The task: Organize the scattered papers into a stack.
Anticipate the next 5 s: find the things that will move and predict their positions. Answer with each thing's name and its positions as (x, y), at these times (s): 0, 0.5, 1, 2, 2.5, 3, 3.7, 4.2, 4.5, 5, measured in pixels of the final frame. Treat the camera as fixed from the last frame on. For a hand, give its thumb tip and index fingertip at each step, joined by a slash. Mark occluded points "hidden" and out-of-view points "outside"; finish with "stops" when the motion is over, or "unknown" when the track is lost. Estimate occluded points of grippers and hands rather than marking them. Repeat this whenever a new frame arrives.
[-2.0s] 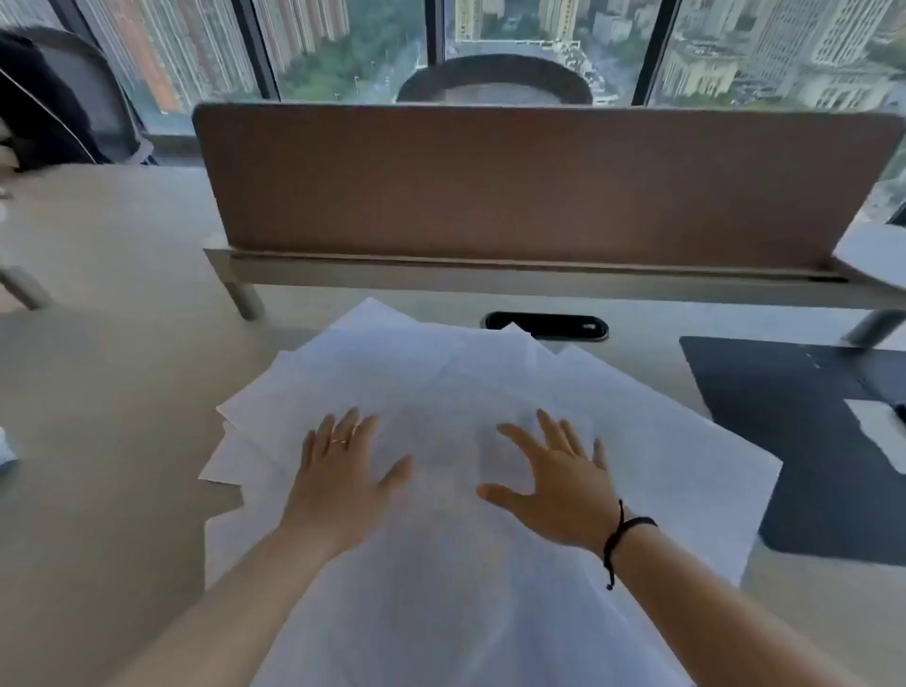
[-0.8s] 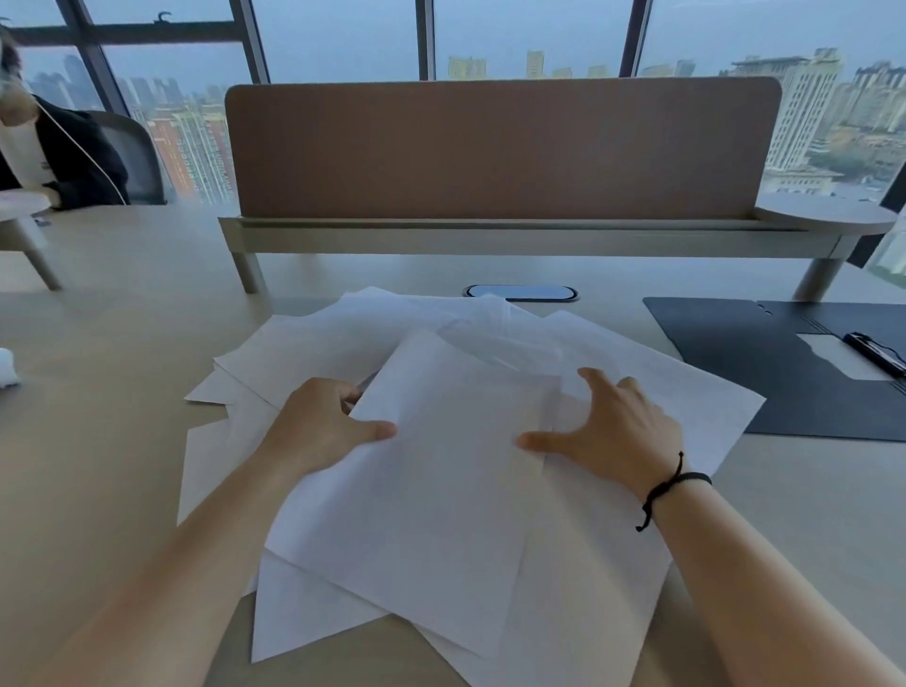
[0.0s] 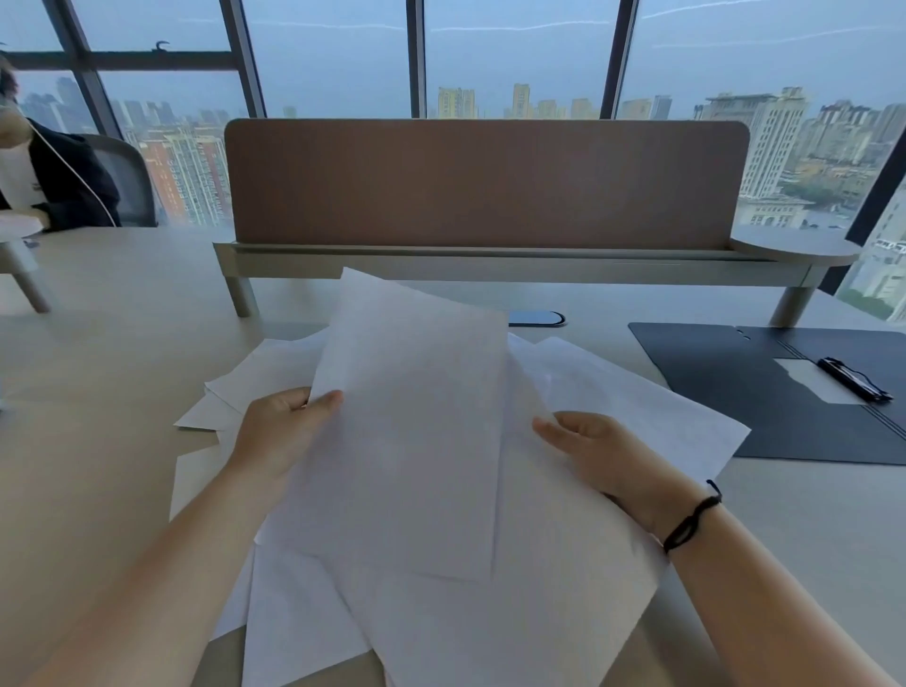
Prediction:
white paper sheets: (432, 460) (446, 413) (395, 429) (437, 472) (445, 433) (439, 452) (392, 447) (389, 468) (396, 462) (452, 461)
left hand: (344, 396)/(351, 397) (342, 386)/(353, 381) (310, 390)/(304, 392) (356, 433)/(360, 445) (312, 405)/(313, 409) (322, 411)/(318, 418) unknown
right hand: (529, 428)/(526, 450) (558, 404)/(545, 411) (584, 401)/(615, 385) (602, 431)/(613, 440) (665, 389)/(681, 397) (633, 436)/(633, 417) (527, 458)/(455, 427) (462, 524)/(428, 498) (454, 470)/(458, 516) (555, 430)/(547, 420)

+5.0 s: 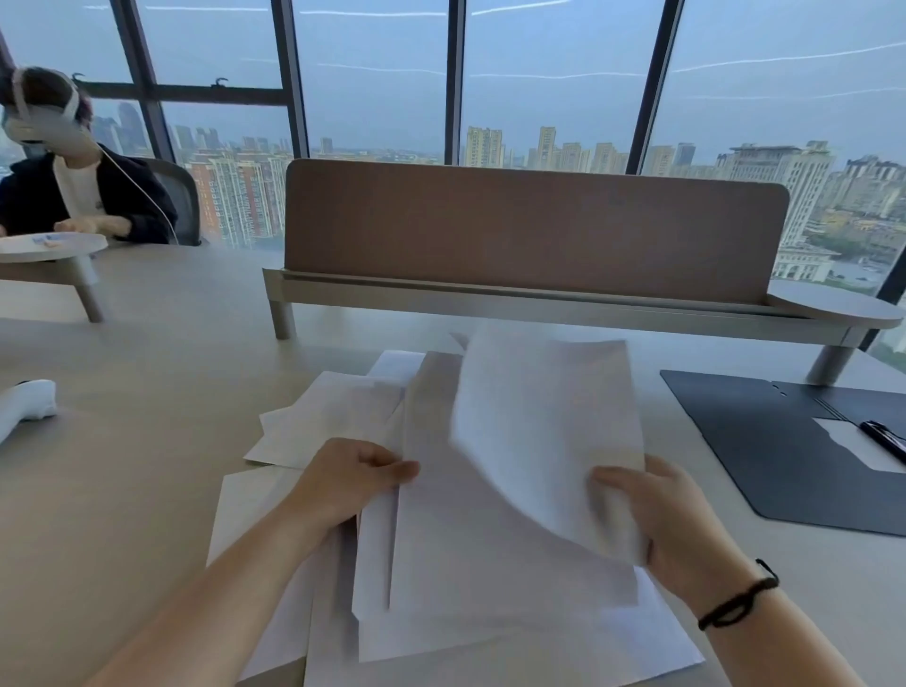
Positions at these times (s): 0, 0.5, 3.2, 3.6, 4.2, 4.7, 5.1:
white paper sheets: (488, 503) (454, 494) (449, 496) (486, 486) (473, 493) (462, 479) (465, 472)
left hand: (419, 466)/(411, 480) (401, 432)/(389, 420) (363, 470)/(390, 448) (355, 395)/(406, 446) (384, 457)/(391, 448) (321, 422)/(331, 414) (402, 465)/(401, 457)
right hand: (594, 479)/(586, 468) (523, 502)/(515, 472) unknown

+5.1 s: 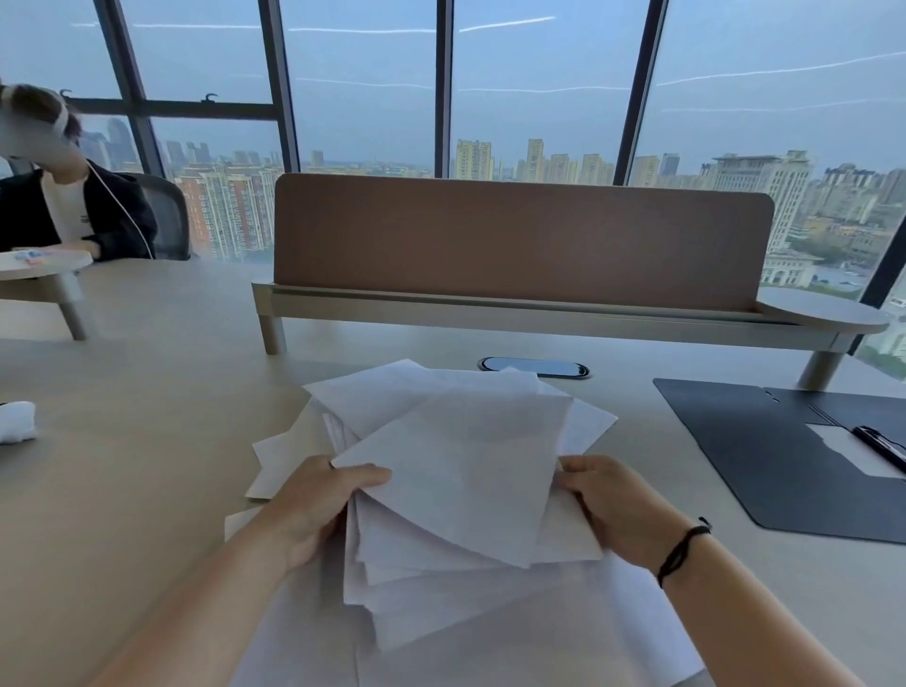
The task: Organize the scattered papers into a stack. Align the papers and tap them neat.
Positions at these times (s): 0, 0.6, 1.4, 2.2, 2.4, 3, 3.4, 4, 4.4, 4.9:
white paper sheets: (460, 489) (445, 487) (426, 480) (483, 352) (502, 383) (505, 441) (485, 427) (322, 423) (272, 416) (317, 410)
left hand: (396, 483)/(395, 474) (384, 465)/(392, 484) (359, 473)/(362, 442) (405, 322)/(406, 279) (449, 320)/(436, 282) (469, 365)/(443, 329) (427, 408)/(430, 399) (324, 453)/(332, 439) (289, 443)/(318, 427) (326, 443)/(322, 438)
right hand: (564, 478)/(540, 485) (536, 456)/(543, 473) (475, 424)/(485, 403) (581, 331)/(579, 289) (587, 358)/(574, 318) (563, 415)/(553, 378) (562, 402)/(544, 399) (501, 534)/(549, 462) (519, 533)/(577, 471) (563, 519)/(571, 504)

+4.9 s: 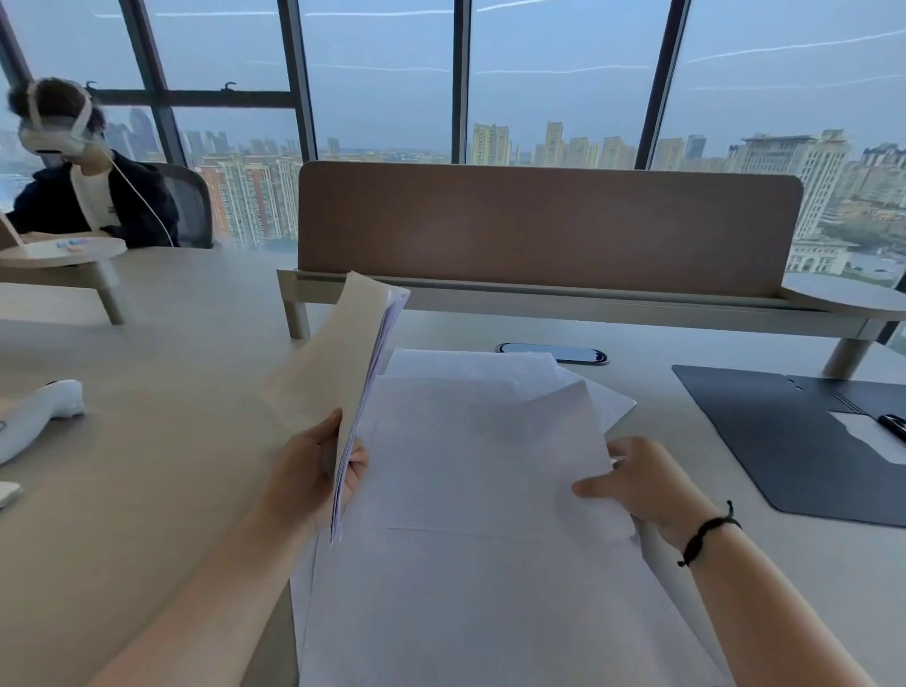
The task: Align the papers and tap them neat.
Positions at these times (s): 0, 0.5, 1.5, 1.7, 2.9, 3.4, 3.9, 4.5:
white paper sheets: (344, 390) (328, 382) (365, 390) (326, 386) (449, 452) (443, 400) (427, 434) (405, 373)
left hand: (353, 420)/(348, 417) (332, 421)/(334, 408) (343, 414)/(358, 417) (332, 417)/(334, 422) (338, 411)/(375, 409) (364, 418)/(390, 411) (376, 436)/(349, 390) (352, 376)/(349, 360)
right hand: (579, 498)/(587, 484) (614, 466)/(609, 493) (572, 553)/(559, 538) (621, 519)/(629, 528) (668, 484)/(646, 500) (591, 465)/(579, 452) (492, 506)/(501, 477) (533, 550)/(534, 468)

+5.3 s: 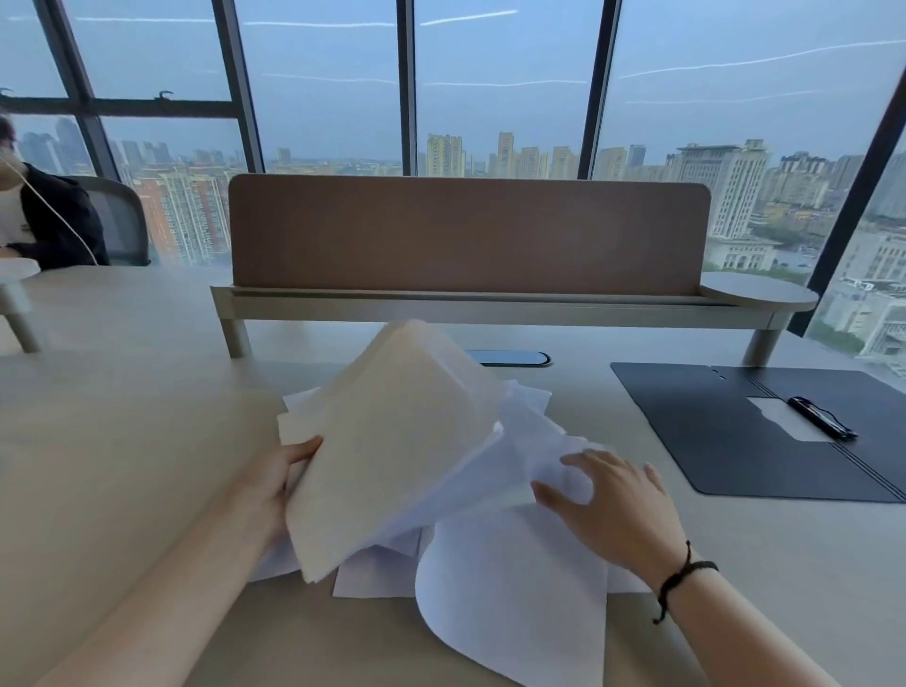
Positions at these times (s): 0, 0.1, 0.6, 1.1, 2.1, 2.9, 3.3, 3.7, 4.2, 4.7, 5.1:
white paper sheets: (411, 453) (415, 463) (419, 501) (391, 506) (405, 525) (413, 502) (407, 474) (439, 477) (443, 480) (429, 496) (422, 499)
left hand: (327, 441)/(342, 442) (328, 448)/(344, 449) (335, 483)/(356, 483) (317, 439)/(318, 430) (312, 453)/(311, 449) (306, 427)/(329, 431) (292, 368)/(319, 375) (394, 379)/(393, 389) (389, 400)/(372, 409) (340, 423)/(342, 433) (353, 432)/(360, 436)
right hand: (531, 482)/(558, 456) (529, 536)/(543, 483) (568, 505)/(586, 443) (626, 419)/(636, 452) (610, 470)/(632, 486) (591, 482)/(572, 464) (581, 469)/(565, 461) (583, 481)/(561, 465) (583, 477)/(555, 463) (590, 463)/(577, 460) (558, 436)/(523, 463)

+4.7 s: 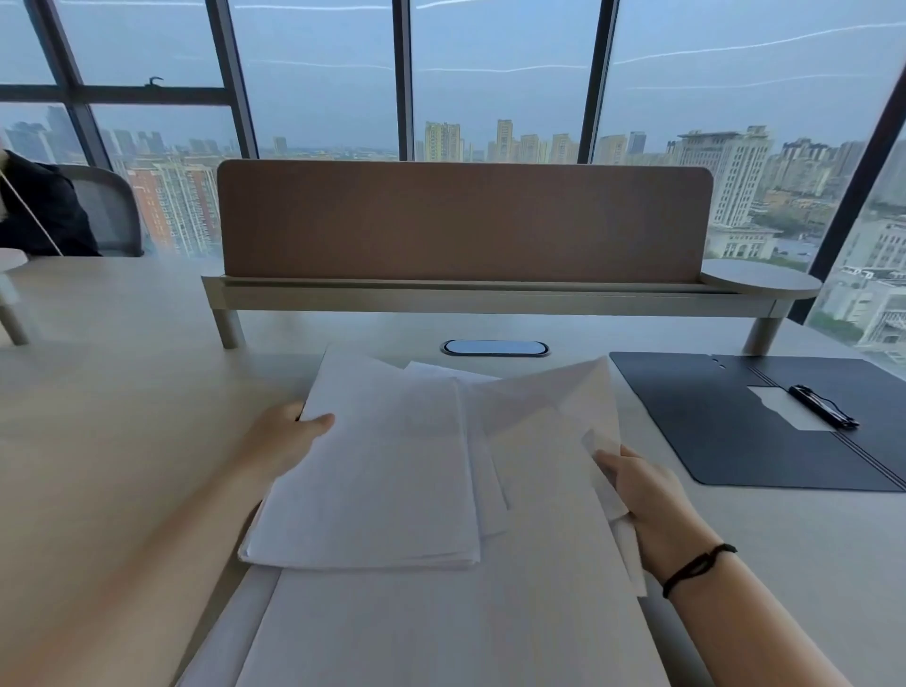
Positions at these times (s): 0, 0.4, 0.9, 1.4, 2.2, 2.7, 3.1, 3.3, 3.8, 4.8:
white paper sheets: (425, 489) (417, 491) (415, 490) (434, 465) (398, 462) (392, 441) (392, 450) (406, 467) (406, 478) (411, 457)
left hand: (334, 415)/(336, 425) (347, 424)/(354, 428) (332, 424)/(340, 423) (367, 427)/(362, 424) (327, 409)/(276, 374) (291, 409)/(285, 388) (296, 417)/(297, 409) (317, 422)/(314, 422) (350, 427)/(350, 425) (329, 422)/(324, 417)
right hand: (588, 454)/(575, 451) (555, 427)/(520, 455) (574, 450)/(555, 443) (571, 441)/(545, 429) (559, 546)/(540, 513) (589, 471)/(612, 491) (640, 401)/(649, 425) (641, 386)/(649, 416) (417, 421)/(404, 436) (495, 469)/(521, 509)

